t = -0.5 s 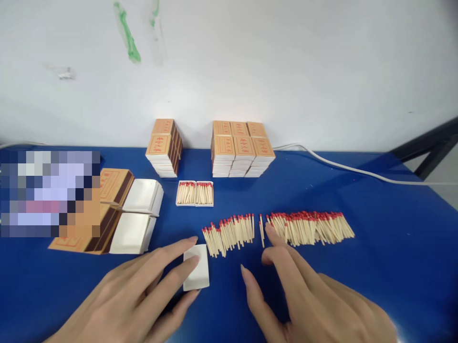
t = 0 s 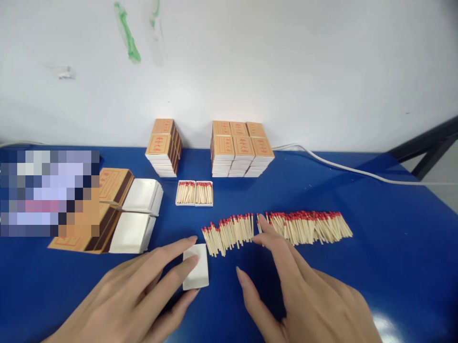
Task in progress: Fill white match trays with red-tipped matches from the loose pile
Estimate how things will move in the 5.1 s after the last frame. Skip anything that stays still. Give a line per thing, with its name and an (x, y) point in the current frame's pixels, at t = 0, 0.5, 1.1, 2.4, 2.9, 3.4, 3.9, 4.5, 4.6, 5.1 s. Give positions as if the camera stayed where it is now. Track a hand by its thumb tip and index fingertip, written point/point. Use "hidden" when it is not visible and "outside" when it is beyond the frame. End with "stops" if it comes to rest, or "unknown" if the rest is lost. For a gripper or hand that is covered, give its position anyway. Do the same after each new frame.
white match tray: (195, 267) (196, 267) (195, 269) (190, 294) (190, 293) (199, 266) (199, 267) (200, 267) (200, 266) (195, 270)
bunch of red-tipped matches: (228, 233) (228, 233) (228, 233) (217, 233) (229, 225) (232, 231) (233, 235) (236, 233) (236, 233) (203, 263)
left hand: (166, 293)/(202, 275) (168, 295)/(203, 278) (178, 289)/(191, 267) (193, 308)/(184, 274) (194, 316)/(189, 260) (184, 281)/(196, 251) (185, 286)/(200, 250) (174, 288)/(205, 255) (176, 288)/(204, 253) (190, 278)/(201, 254)
right hand: (250, 266)/(257, 240) (252, 273)/(256, 227) (253, 262)/(258, 221) (201, 240)/(235, 221) (230, 228)/(242, 230) (237, 236)/(243, 243) (231, 237)/(241, 235) (237, 228)/(240, 243) (238, 228)/(241, 245) (223, 277)/(220, 292)

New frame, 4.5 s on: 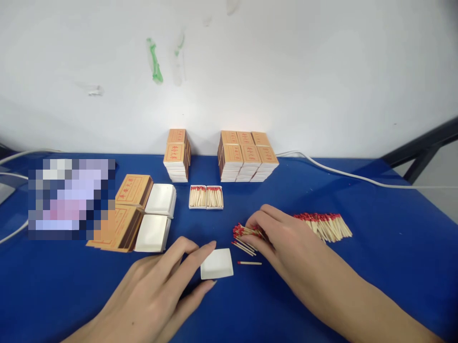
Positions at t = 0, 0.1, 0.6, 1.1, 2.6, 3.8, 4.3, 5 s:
bunch of red-tipped matches: (247, 233) (247, 233) (217, 262) (213, 267) (215, 270) (216, 274) (217, 272) (216, 266)
left hand: (194, 283)/(219, 254) (196, 283)/(219, 251) (209, 273)/(217, 252) (211, 276)/(213, 254) (210, 282)/(216, 256) (208, 283)/(214, 268) (206, 279)/(217, 271) (207, 273)/(213, 274)
right hand: (247, 229)/(250, 243) (248, 229)/(252, 244) (235, 275)/(234, 287) (230, 269)/(225, 278) (224, 267)/(228, 272) (235, 272)/(234, 273) (230, 266)/(229, 277) (228, 271)/(226, 275)

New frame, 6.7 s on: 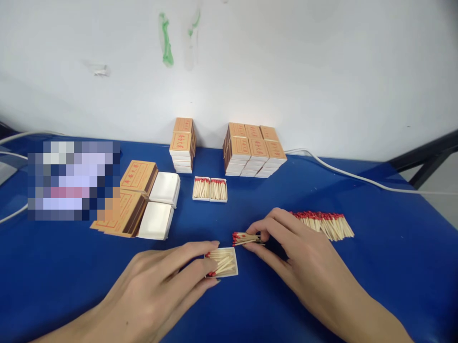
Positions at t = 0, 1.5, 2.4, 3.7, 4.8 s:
left hand: (196, 277)/(224, 269) (217, 276)/(220, 245) (218, 277)/(219, 241) (213, 272)/(218, 255) (216, 276)/(220, 250)
right hand: (249, 239)/(250, 239) (239, 262)/(232, 245) (240, 273)/(229, 274) (250, 239)/(249, 240) (235, 266)/(231, 271)

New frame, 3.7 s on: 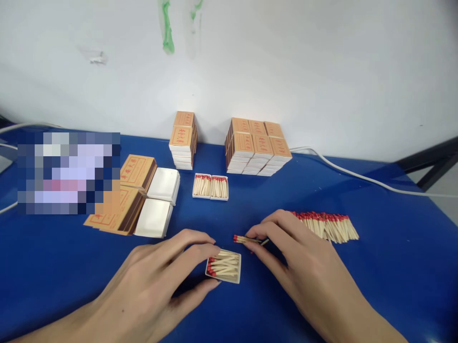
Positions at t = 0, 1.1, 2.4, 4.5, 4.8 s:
left hand: (211, 272)/(218, 255) (215, 276)/(219, 250) (212, 278)/(221, 267) unknown
right hand: (251, 239)/(250, 240) (234, 266)/(231, 271) (241, 254)/(236, 256) (258, 238)/(255, 244) (251, 237)/(249, 234)

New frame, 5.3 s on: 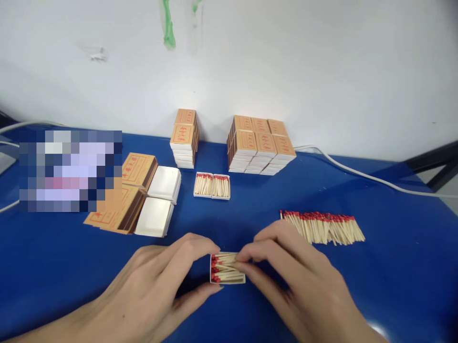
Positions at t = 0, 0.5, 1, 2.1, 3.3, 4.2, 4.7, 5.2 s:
white match tray: (228, 269) (228, 274) (229, 274) (233, 252) (241, 236) (239, 187) stops
bunch of red-tipped matches: (228, 269) (226, 274) (229, 274) (233, 252) (241, 236) (239, 187) stops
left hand: (214, 278)/(219, 253) (216, 285)/(221, 260) (215, 283)/(223, 264) (208, 272)/(219, 246) (202, 273)/(212, 247) (203, 270)/(213, 248) (176, 265)/(194, 256) (148, 224)/(159, 207)
right hand: (245, 252)/(241, 259) (240, 259)/(235, 267) (249, 256)/(240, 261) (239, 278)/(235, 225) (238, 249)/(233, 221) (236, 197)/(236, 178) (243, 201)/(242, 176) (281, 203)/(271, 194)

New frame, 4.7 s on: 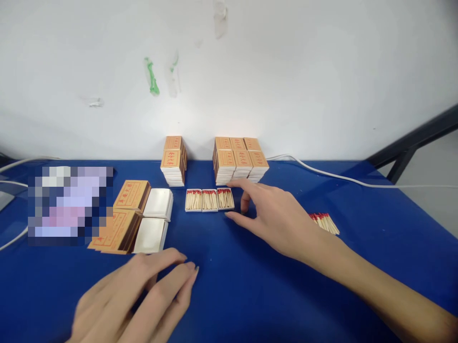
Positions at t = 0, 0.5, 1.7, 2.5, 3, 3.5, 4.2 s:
white match tray: (150, 234) (150, 234) hidden (221, 263) stops
small bunch of red-tipped matches: hidden hidden (272, 230) (257, 223) (258, 222) (247, 236) (252, 235)
left hand: (174, 278)/(189, 267) (147, 243)/(156, 226) unknown
right hand: (231, 211)/(228, 189) (262, 210)/(254, 203) (275, 216)/(273, 213) (260, 225)/(271, 238) (259, 213)/(272, 228) (256, 225)/(264, 238) (264, 224)/(273, 235)

